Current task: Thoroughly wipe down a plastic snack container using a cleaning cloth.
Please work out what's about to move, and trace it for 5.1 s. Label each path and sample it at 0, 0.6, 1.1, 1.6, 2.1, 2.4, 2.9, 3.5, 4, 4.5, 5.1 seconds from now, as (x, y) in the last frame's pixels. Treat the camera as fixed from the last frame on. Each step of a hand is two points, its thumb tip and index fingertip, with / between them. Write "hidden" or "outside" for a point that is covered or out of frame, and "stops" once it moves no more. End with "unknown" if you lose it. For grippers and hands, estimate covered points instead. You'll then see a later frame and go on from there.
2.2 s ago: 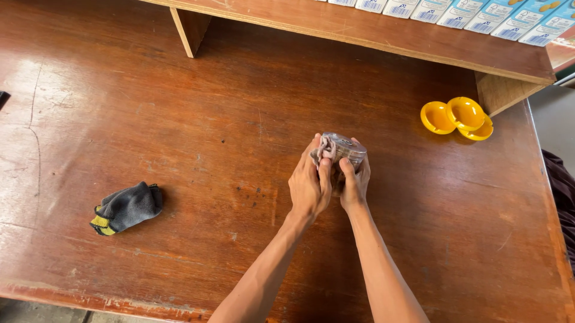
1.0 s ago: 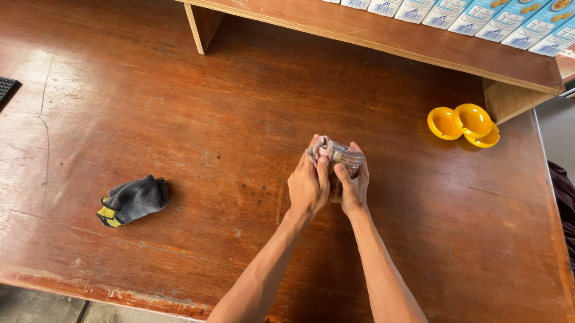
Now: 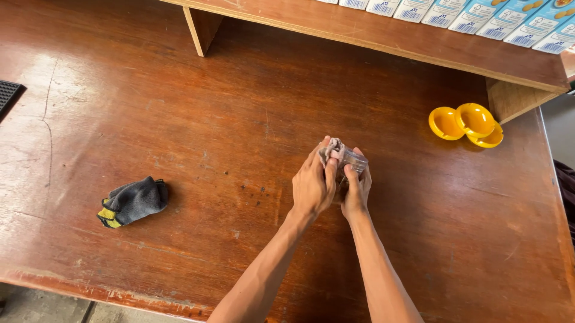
pale pink cleaning cloth: (332, 152) (332, 155) (336, 154) (326, 148) (315, 145) (335, 154) (327, 152) (325, 151) (338, 162) (341, 175) (328, 155)
left hand: (333, 160)/(330, 138) (332, 165)/(324, 137) (337, 165)/(328, 138) (328, 158)/(323, 136) (316, 148)/(319, 162) (337, 166)/(329, 139) (329, 163)/(322, 136) (325, 160)/(324, 136) (339, 165)/(349, 143) (344, 178)/(355, 164) (327, 162)/(332, 142)
right hand: (346, 166)/(354, 150) (337, 163)/(354, 148) (346, 161)/(363, 149) (350, 160)/(361, 145) (351, 166)/(344, 152) (339, 161)/(354, 150) (336, 161)/(349, 147) (347, 163)/(346, 150) (366, 155)/(337, 156) (370, 155)/(341, 152) (361, 149)/(341, 154)

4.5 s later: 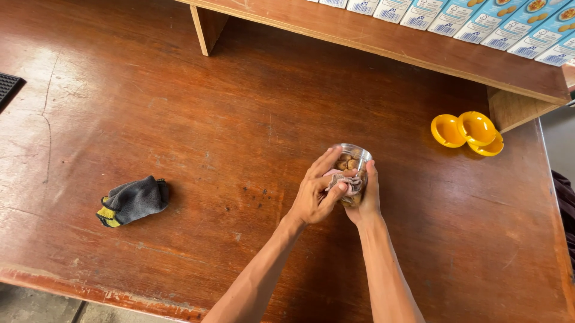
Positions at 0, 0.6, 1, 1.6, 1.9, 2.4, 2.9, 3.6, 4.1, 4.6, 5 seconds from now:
clear plastic jar of round snacks: (349, 174) (347, 176) (342, 180) (346, 180) (339, 187) (346, 184) (349, 180) (348, 179) (353, 174) (351, 176) (352, 171)
pale pink cleaning cloth: (343, 181) (330, 160) (322, 155) (334, 171) (318, 157) (322, 162) (314, 157) (319, 149) (318, 150) (328, 150) (321, 151)
left hand: (347, 184)/(358, 171) (329, 167)/(334, 147) (321, 161)/(323, 142) (337, 174)/(345, 175) (322, 154)/(329, 170) (327, 165)/(329, 181) (315, 162)/(324, 176) (319, 150)/(327, 150) (327, 153)/(330, 167) (331, 154)/(335, 140) (324, 154)/(326, 140)
right hand: (372, 161)/(342, 157) (364, 155)/(342, 159) (354, 165)/(337, 163) (369, 161)/(347, 156) (353, 169)/(350, 155) (365, 164)/(350, 157) (373, 164)/(364, 162) (370, 175)/(351, 169) (381, 178)/(368, 165) (373, 172)/(357, 165) (379, 172)/(361, 162)

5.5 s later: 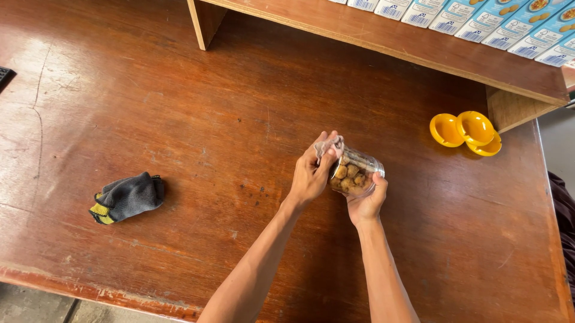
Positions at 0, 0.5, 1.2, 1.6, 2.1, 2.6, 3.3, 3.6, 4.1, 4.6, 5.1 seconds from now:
pale pink cleaning cloth: (330, 147) (332, 153) (326, 149) (327, 156) (329, 153) (313, 152) (347, 157) (352, 169) (346, 168) stops
left hand: (334, 150)/(337, 133) (333, 158)/(337, 144) (330, 152)/(333, 134) (328, 162)/(333, 147) (331, 159)/(337, 142) (317, 155)/(317, 170) (343, 164)/(345, 155) (355, 178)/(356, 166) (348, 177)/(348, 168) (346, 174)/(345, 164) (348, 170)/(347, 165)
right hand: (380, 170)/(361, 162) (383, 164)/(363, 156) (375, 168)/(362, 160) (389, 168)/(372, 158) (379, 166)/(360, 158) (358, 167)/(383, 153) (325, 192)/(369, 147) (323, 188)/(356, 151) stops

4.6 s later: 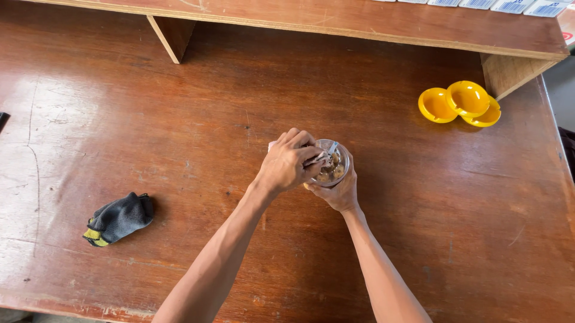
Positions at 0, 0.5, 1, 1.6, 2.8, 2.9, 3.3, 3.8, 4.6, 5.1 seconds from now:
pale pink cleaning cloth: (317, 159) (319, 159) (324, 152) (305, 147) (342, 163) (342, 167) (348, 165) (348, 156) (316, 148) (333, 159)
left hand: (322, 166)/(319, 156) (322, 161)/(320, 157) (354, 156)/(350, 148) (356, 175)/(358, 166) (345, 171)/(354, 158) (346, 178)/(352, 166) (349, 172)/(349, 164) (347, 165)/(341, 158) (320, 155)/(313, 151) (335, 166)/(329, 160)
right hand: (301, 187)/(334, 144) (302, 187)/(333, 144) (301, 188)/(330, 149) (306, 185)/(331, 148) (308, 186)/(327, 145) (308, 186)/(329, 142) (310, 184)/(334, 136) (314, 183)/(322, 166) (311, 184)/(333, 136) (313, 184)/(333, 140)

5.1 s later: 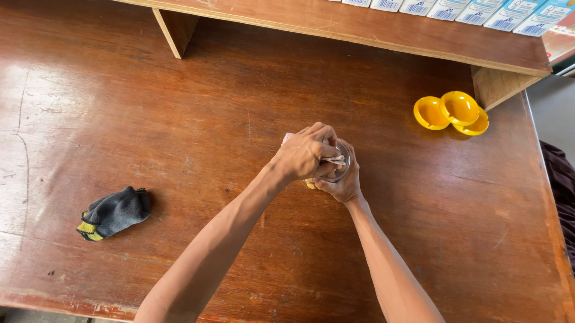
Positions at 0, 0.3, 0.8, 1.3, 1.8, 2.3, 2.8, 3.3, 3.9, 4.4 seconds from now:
pale pink cleaning cloth: (332, 160) (332, 159) (327, 155) (321, 154) (332, 162) (329, 159) (331, 159) (326, 158) (323, 160) (334, 139)
left hand: (334, 167)/(328, 161) (333, 168)/(326, 161) (329, 164)/(324, 156) (323, 161)/(315, 156) (335, 170)/(331, 163) (329, 164)/(328, 159) (331, 166)/(331, 157) (323, 166)/(322, 159) (323, 169)/(319, 161) (337, 144)/(336, 139)

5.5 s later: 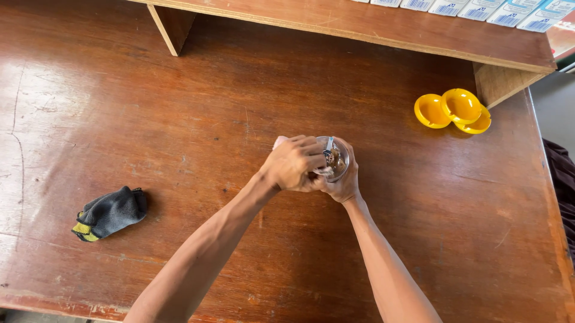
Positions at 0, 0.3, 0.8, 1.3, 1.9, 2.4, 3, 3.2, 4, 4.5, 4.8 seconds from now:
clear plastic jar of round snacks: (329, 162) (328, 163) (326, 162) (328, 162) (324, 162) (323, 162) (317, 175) (313, 178) (321, 176) stops
pale pink cleaning cloth: (319, 170) (315, 159) (309, 149) (313, 156) (308, 140) (305, 137) (299, 139) (302, 142) (338, 190) (324, 163) (323, 174)
left hand: (324, 176)/(315, 171) (321, 163)/(311, 157) (310, 155)/(308, 150) (316, 164)/(307, 160) (309, 148)/(305, 142) (313, 142)/(310, 138) (296, 145)/(295, 133) (297, 141)/(299, 139) (335, 209)/(346, 195) (320, 173)/(333, 144) (321, 184)/(340, 164)
right hand: (311, 175)/(331, 137) (310, 183)/(333, 138) (310, 184)/(333, 137) (310, 183)/(333, 137) (310, 183)/(333, 137) (309, 183)/(332, 138) (335, 160)/(325, 144) (332, 150)/(308, 153) (339, 152)/(312, 154) (341, 155)/(312, 154) (351, 155)/(308, 164)

